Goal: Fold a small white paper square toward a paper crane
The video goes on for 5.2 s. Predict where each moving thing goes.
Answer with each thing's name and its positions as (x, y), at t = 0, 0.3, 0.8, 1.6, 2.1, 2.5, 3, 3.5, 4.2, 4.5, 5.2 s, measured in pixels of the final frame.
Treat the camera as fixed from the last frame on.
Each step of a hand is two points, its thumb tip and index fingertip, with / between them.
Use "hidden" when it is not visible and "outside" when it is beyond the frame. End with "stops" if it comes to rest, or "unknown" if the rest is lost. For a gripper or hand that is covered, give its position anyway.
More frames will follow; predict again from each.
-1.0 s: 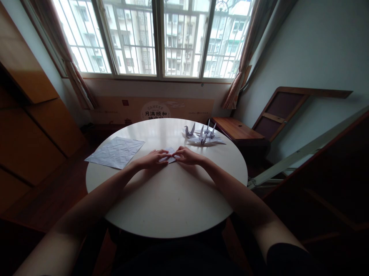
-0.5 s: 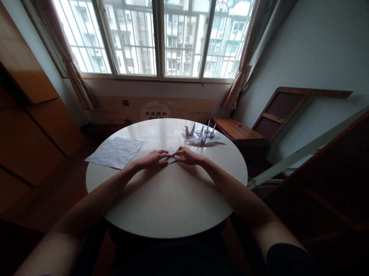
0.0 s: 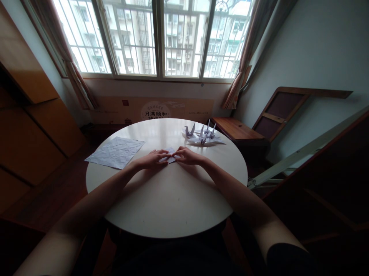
left hand: (167, 162)/(172, 156) (167, 163)/(172, 156) (169, 165)/(172, 157) (168, 162)/(170, 156) (167, 158)/(167, 159) (169, 162)/(168, 161) (165, 159)/(168, 159) (166, 159)/(167, 159) (163, 164)/(166, 165) (160, 164)/(165, 167) (169, 169)/(174, 169)
right hand: (176, 160)/(171, 157) (176, 160)/(171, 157) (180, 153)/(174, 152) (176, 155)/(169, 151) (174, 161)/(170, 159) (176, 158)/(175, 158) (177, 159)/(175, 159) (177, 159)/(175, 159) (178, 154)/(178, 153) stops

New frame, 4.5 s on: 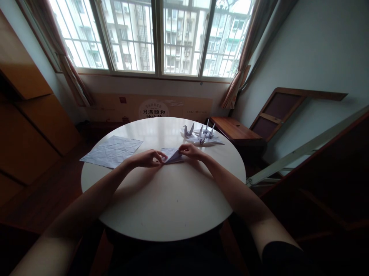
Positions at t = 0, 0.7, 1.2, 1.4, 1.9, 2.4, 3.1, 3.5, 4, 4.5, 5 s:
left hand: (159, 164)/(163, 167) (168, 169)/(172, 169) (170, 169)/(174, 168) (170, 169)/(173, 169) (168, 165)/(172, 161) (168, 165)/(171, 162) (165, 161)/(166, 162) (163, 158)/(165, 151) (167, 162)/(169, 157) stops
right hand: (179, 153)/(178, 153) (177, 151)/(176, 151) (175, 150)/(176, 150) (175, 150)/(176, 150) (178, 153)/(170, 155) (180, 151)/(175, 151) (173, 157)/(174, 157) (171, 161)/(170, 159) (176, 150)/(174, 149) (176, 156)/(175, 150) (176, 157)/(175, 150)

